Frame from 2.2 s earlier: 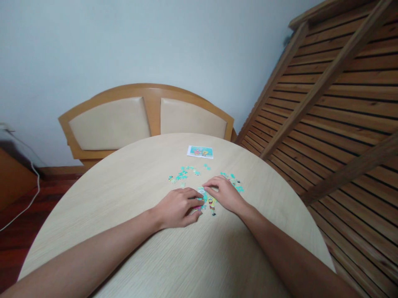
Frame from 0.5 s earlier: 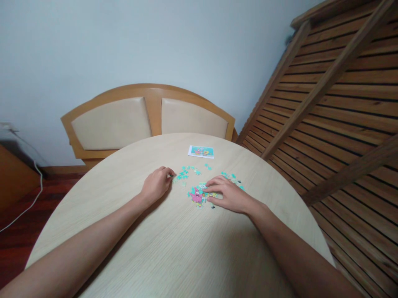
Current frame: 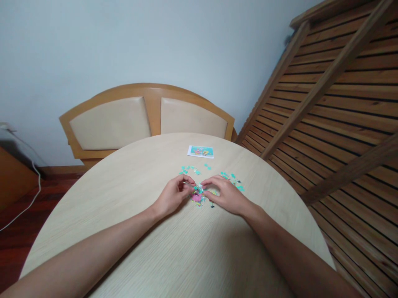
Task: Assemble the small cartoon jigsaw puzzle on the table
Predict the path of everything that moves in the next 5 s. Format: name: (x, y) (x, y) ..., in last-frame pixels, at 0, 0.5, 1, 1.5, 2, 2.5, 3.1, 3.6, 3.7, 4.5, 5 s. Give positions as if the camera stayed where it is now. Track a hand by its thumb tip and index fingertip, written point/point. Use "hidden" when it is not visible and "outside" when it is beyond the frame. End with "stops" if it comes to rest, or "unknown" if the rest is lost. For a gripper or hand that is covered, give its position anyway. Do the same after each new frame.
turquoise jigsaw piece with dark mark: (193, 186) (199, 194) hidden hidden hidden hidden hidden hidden hidden hidden hidden
left hand: (195, 188)/(193, 184) (199, 198)/(197, 196) (196, 200)/(200, 200) stops
right hand: (204, 192)/(200, 186) (206, 187)/(203, 185) (210, 186)/(203, 185) (209, 188)/(204, 191) (210, 188)/(204, 189) (210, 195)/(205, 195) (209, 198)/(207, 192) (207, 193)/(204, 193) (207, 192)/(204, 192) (216, 188)/(211, 188) (216, 191)/(212, 192)

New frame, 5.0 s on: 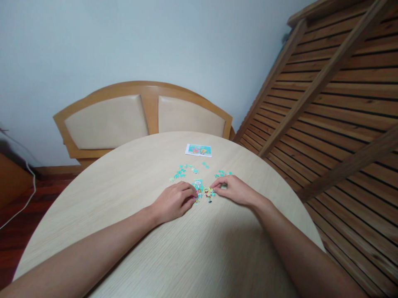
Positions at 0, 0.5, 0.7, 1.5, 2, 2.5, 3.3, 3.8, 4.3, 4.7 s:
turquoise jigsaw piece: hidden hidden hidden hidden hidden (231, 173) (231, 173) (209, 182) (212, 185) (213, 187)
left hand: (194, 199)/(198, 199) (194, 200)/(198, 199) (195, 200)/(198, 199) (195, 200)/(198, 199) (195, 200)/(198, 199) (198, 205)/(202, 202) (196, 201)/(201, 198) (196, 201)/(201, 198) (195, 197)/(199, 194) (199, 210)/(209, 201)
right hand: (214, 189)/(210, 190) (214, 189)/(209, 190) (214, 192)/(210, 191) (213, 195)/(210, 197) (230, 170)/(228, 170) (240, 174)/(238, 174) (234, 171)/(232, 172) (213, 184)/(208, 182) (214, 187)/(212, 184) (216, 188)/(212, 186)

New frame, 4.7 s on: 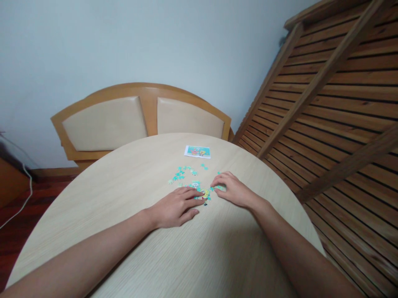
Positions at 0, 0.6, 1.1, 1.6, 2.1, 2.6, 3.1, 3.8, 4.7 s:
jigsaw piece with black patch: hidden hidden hidden hidden hidden (235, 180) (235, 179) (199, 200) (202, 202)
left hand: (198, 212)/(208, 203) (198, 211)/(207, 203) (198, 211)/(207, 203) (198, 211)/(207, 203) (198, 211)/(207, 203) (198, 210)/(208, 203) (195, 206)/(205, 199) (192, 199)/(198, 196) (192, 200)/(198, 196)
right hand: (215, 189)/(211, 188) (212, 190)/(214, 190) (211, 191)/(213, 193) (211, 193)/(211, 193) (226, 175)/(225, 177) (237, 179)/(238, 179) (235, 181)/(236, 180) (200, 198)/(199, 199) (203, 199)/(201, 201)

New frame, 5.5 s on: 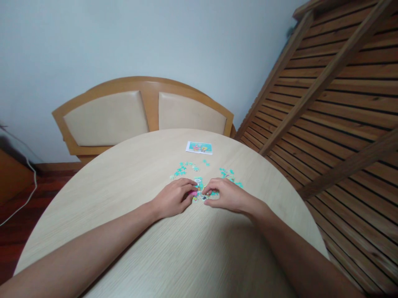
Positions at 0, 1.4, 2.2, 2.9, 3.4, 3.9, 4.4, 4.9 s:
turquoise patterned jigsaw piece: hidden hidden hidden (231, 177) (233, 179) (237, 177) (224, 173) (208, 185)
left hand: (194, 195)/(200, 192) (198, 208)/(209, 201) (198, 205)/(205, 204) (197, 203)/(203, 203) (193, 196)/(199, 197) stops
right hand: (206, 202)/(203, 196) (237, 170)/(234, 171) (236, 175)/(235, 173) (232, 177)/(232, 177) (231, 181)/(233, 180) (235, 177)/(237, 178) (226, 174)/(221, 173) (207, 186)/(208, 188)

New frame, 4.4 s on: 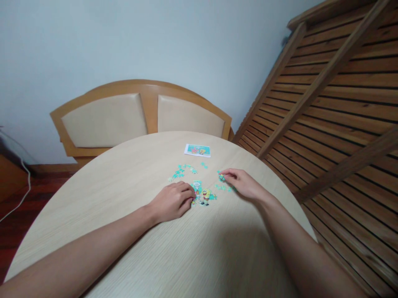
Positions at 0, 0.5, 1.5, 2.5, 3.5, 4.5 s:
turquoise patterned jigsaw piece: (221, 175) (206, 188) (201, 193) (220, 173) (227, 178) (196, 187)
left hand: (191, 200)/(195, 200) (191, 199)/(197, 200) (192, 199)/(197, 200) (197, 204)/(205, 198) (198, 209)/(205, 201) (194, 189)/(196, 188)
right hand: (223, 176)/(218, 176) (205, 188)/(206, 190) (204, 195)/(200, 195) (224, 175)/(220, 174) (228, 179)/(228, 179) (198, 192)/(197, 189)

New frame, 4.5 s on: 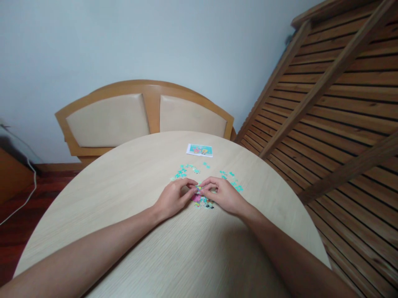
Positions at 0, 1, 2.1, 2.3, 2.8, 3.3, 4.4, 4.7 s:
turquoise patterned jigsaw piece: (198, 187) (195, 196) (195, 197) (194, 197) hidden hidden hidden hidden
left hand: (196, 189)/(198, 188) (196, 197)/(198, 197) (198, 204)/(200, 197) (197, 203)/(198, 197) (197, 204)/(199, 203) (199, 209)/(199, 206) (198, 211)/(203, 208) (198, 210)/(204, 208)
right hand: (200, 192)/(199, 189) (202, 201)/(198, 194) (201, 201)/(198, 194) (201, 201)/(198, 194) (202, 201)/(198, 194) (210, 188)/(207, 185) (227, 179)/(228, 179) (224, 177)/(223, 176)

